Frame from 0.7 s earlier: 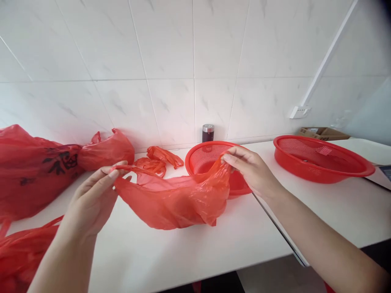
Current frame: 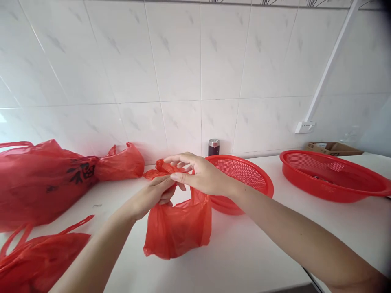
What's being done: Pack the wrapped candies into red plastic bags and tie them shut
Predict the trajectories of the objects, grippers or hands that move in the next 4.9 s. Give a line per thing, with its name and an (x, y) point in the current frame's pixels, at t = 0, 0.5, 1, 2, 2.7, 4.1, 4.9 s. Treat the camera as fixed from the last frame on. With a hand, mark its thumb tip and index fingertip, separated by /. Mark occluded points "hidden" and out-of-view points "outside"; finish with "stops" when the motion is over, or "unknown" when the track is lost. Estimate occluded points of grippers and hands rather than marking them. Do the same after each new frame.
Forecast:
red plastic bag full of candies: (178, 224) (179, 225) (183, 227) (177, 242) (178, 244) (171, 251) (168, 245)
left hand: (179, 178)/(177, 192) (192, 197)/(187, 198) (179, 176)/(182, 194) (155, 210)/(162, 212) (166, 200)/(165, 213) (158, 198)/(157, 214) (161, 220)/(160, 212)
right hand: (171, 177)/(163, 165) (174, 174)/(179, 175) (185, 191)/(185, 188) (207, 219)/(214, 228) (196, 236)/(191, 229) (208, 284)/(218, 283) (204, 252)/(206, 256)

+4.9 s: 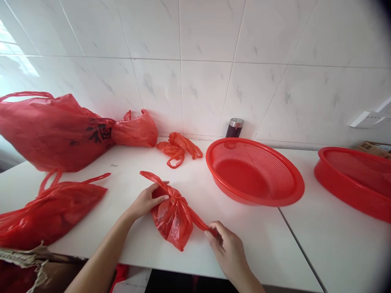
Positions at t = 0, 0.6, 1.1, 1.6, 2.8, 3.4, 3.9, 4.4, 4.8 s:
red plastic bag full of candies: (173, 217) (139, 197) (128, 191) (20, 228) hidden hidden hidden hidden hidden
red plastic bag with a few candies: hidden hidden hidden hidden hidden outside (139, 171) (174, 221) (173, 214)
left hand: (168, 193)/(168, 185) (104, 183)/(78, 170) (128, 181)/(126, 177) (69, 195)/(63, 193) (41, 189)/(42, 186) outside (111, 188)/(121, 166) (161, 223)/(172, 212) (136, 211)/(137, 216)

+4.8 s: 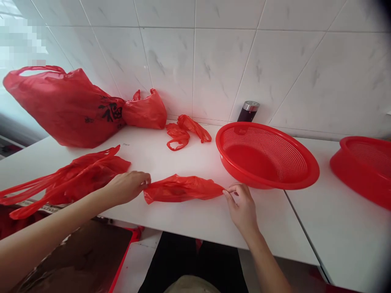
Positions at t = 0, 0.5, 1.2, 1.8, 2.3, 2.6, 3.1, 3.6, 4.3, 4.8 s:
red plastic bag with a few candies: (182, 189) (185, 203) (174, 195) (207, 214) (207, 177) (191, 174) (179, 197) (172, 191) (177, 208) (174, 197)
left hand: (147, 184)/(148, 189) (171, 209)/(179, 209) (151, 147)/(159, 162) (126, 137)/(137, 150) (118, 94)/(132, 109) (142, 102)/(160, 114) (202, 144)/(196, 158) (181, 146)/(184, 160) (172, 163)/(182, 156) (145, 176)/(149, 181)
right hand: (225, 191)/(226, 195) (197, 196)/(201, 202) (196, 215)/(188, 200) (254, 124)/(237, 128) (265, 111)/(247, 110) (252, 112)/(237, 108) (177, 123)/(164, 115) (194, 159)/(186, 151) (181, 165)/(186, 172) (209, 189)/(217, 198)

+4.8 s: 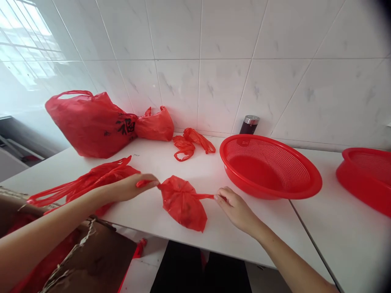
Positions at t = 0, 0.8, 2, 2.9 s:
left hand: (158, 184)/(160, 189) (177, 192)/(176, 192) (170, 177)/(173, 177) (169, 191)/(175, 189)
right hand: (215, 197)/(223, 207) (206, 204)/(203, 204) (191, 211)/(200, 217) (203, 198)/(209, 207)

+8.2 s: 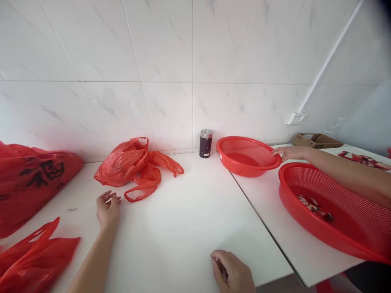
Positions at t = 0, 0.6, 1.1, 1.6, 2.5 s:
crumpled empty red plastic bag: (165, 161) (165, 163) (194, 191) (181, 214) (172, 214)
left hand: (116, 195)/(111, 192) (171, 178)/(174, 168) (190, 203)/(196, 206) (164, 203)/(171, 206) (148, 199)/(147, 206)

